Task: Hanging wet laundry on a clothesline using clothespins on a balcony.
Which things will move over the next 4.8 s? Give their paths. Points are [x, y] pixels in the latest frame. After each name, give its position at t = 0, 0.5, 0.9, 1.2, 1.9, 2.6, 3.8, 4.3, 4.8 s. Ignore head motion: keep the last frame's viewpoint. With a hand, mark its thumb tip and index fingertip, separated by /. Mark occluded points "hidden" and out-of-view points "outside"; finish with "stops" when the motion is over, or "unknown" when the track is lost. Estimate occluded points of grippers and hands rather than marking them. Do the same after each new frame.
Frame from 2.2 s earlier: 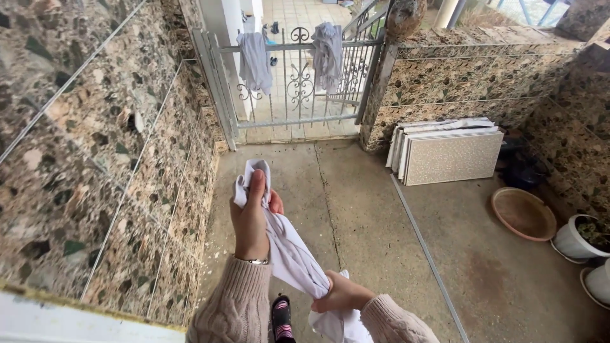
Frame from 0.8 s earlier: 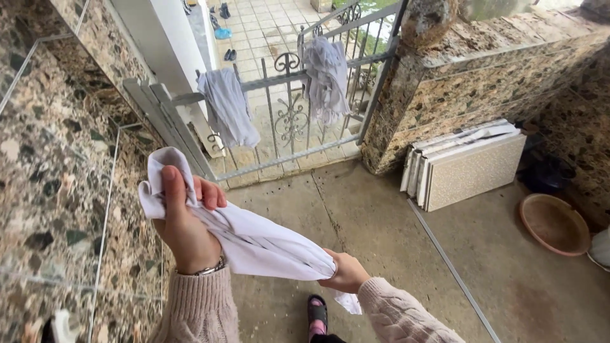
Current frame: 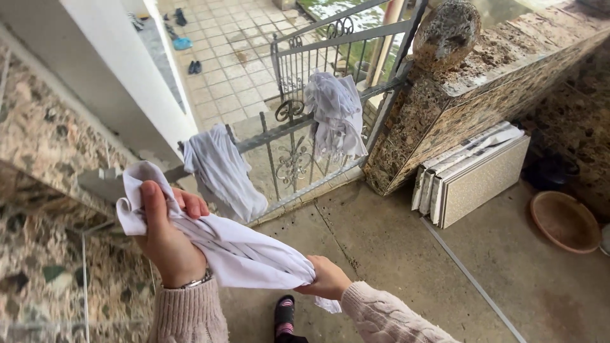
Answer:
plain white garment: [236, 251] [208, 198] [212, 164] [239, 205] [244, 208] [232, 184] [232, 184] hidden hidden
left hand: [148, 183]/[168, 207] [144, 107]/[137, 110] [171, 77]/[125, 64] [243, 161]/[227, 138] [244, 153]/[226, 131] [321, 180]/[316, 159] outside outside outside
right hand: [294, 289]/[299, 275] [260, 235]/[268, 219] [235, 188]/[251, 185] [236, 186]/[249, 173] [252, 187]/[261, 179] [303, 215]/[304, 211] outside outside outside

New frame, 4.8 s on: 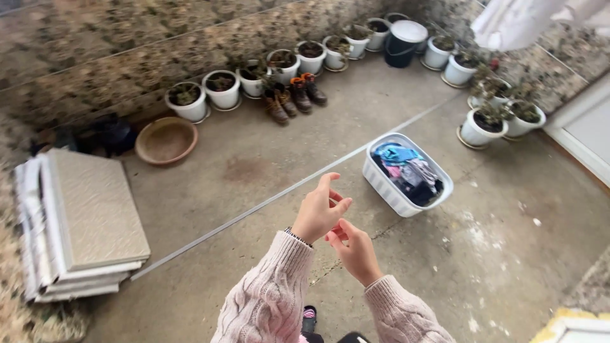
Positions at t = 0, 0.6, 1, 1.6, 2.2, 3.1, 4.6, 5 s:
white printed T-shirt: [510, 23] [510, 23] [510, 23] [510, 23] [510, 23] [510, 23] [510, 23] outside
left hand: [349, 200]/[339, 178] [432, 169]/[422, 150] [515, 143]/[504, 130] [596, 126]/[585, 115] outside [600, 14]/[590, 10] outside outside
right hand: [330, 235]/[330, 237] [407, 190]/[404, 182] [485, 166]/[480, 166] [558, 150]/[553, 151] [598, 99]/[594, 100] [603, 21]/[595, 24] outside outside

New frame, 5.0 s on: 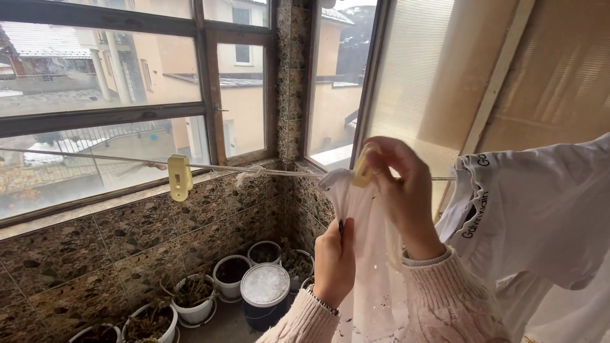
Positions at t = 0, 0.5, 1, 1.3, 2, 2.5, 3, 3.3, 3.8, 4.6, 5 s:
white boxer briefs with lettered waistband: [532, 214] [532, 214] [532, 214] [514, 209] [529, 236] [546, 248] [531, 254] [507, 306] outside outside outside
white printed T-shirt: [374, 281] [372, 291] [402, 316] [409, 329] [441, 341] outside stops
pale yellow clothespin: [363, 167] [381, 168] [403, 195] stops
left hand: [348, 221]/[344, 244] [345, 242]/[336, 274] [383, 251]/[376, 253] [381, 273]/[377, 292] [534, 293]/[481, 246] [549, 322]/[531, 290] outside outside outside outside outside
right hand: [368, 153]/[365, 145] [384, 160]/[382, 147] [545, 210]/outside [564, 232]/[591, 229] [519, 298]/[515, 337] [568, 303]/[536, 255] [540, 233]/[517, 257] [550, 240]/[553, 254] [585, 269]/[609, 296] outside outside

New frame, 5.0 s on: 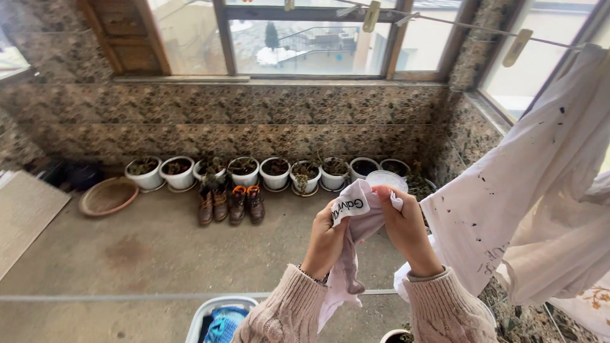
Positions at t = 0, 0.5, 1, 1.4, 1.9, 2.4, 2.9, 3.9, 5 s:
white boxer briefs with lettered waistband: [353, 233] [332, 294] outside outside outside outside outside outside outside
left hand: [353, 214]/[358, 199] [306, 264]/[319, 263] [189, 323]/outside outside outside outside outside outside outside
right hand: [380, 182]/[363, 192] [351, 233]/[348, 259] outside/[233, 338] [148, 341]/outside outside outside outside outside outside

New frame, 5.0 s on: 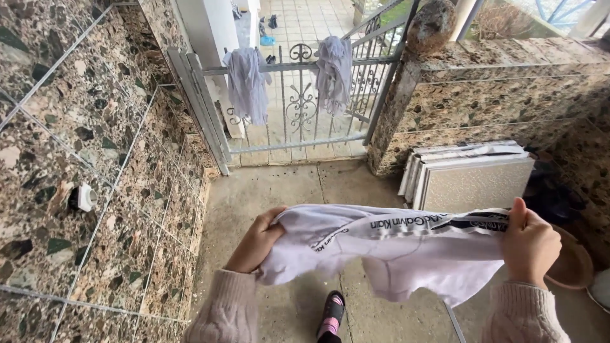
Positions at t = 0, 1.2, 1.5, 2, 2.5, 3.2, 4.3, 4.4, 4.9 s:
white boxer briefs with lettered waistband: [386, 248] [339, 94] [325, 59] [327, 17] [334, 23] [334, 36] [341, 38] [341, 38] hidden
left hand: [289, 224]/[300, 215] [299, 71]/[306, 73] [287, 36]/[293, 39] outside [315, 11]/[310, 12] [339, 56]/[336, 55] [403, 96]/[406, 87] [413, 102]/[418, 94] [457, 170]/[471, 163]
right hand: [519, 200]/[513, 236] [345, 152]/[356, 150] [348, 143]/[357, 139] [353, 92]/[356, 93] [341, 70]/[348, 77] [338, 77]/[341, 68] [395, 97]/[402, 92] [404, 104]/[412, 100] [443, 170]/[455, 169]

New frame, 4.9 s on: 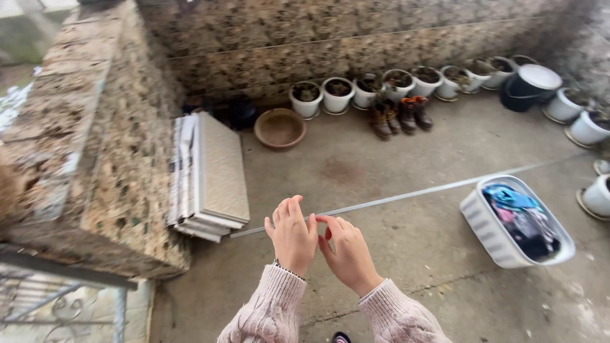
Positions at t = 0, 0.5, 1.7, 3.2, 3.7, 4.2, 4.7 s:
left hand: [309, 217]/[300, 200] [433, 224]/[426, 203] outside outside outside outside outside
right hand: [320, 237]/[316, 222] [450, 238]/[441, 232] outside outside outside outside outside

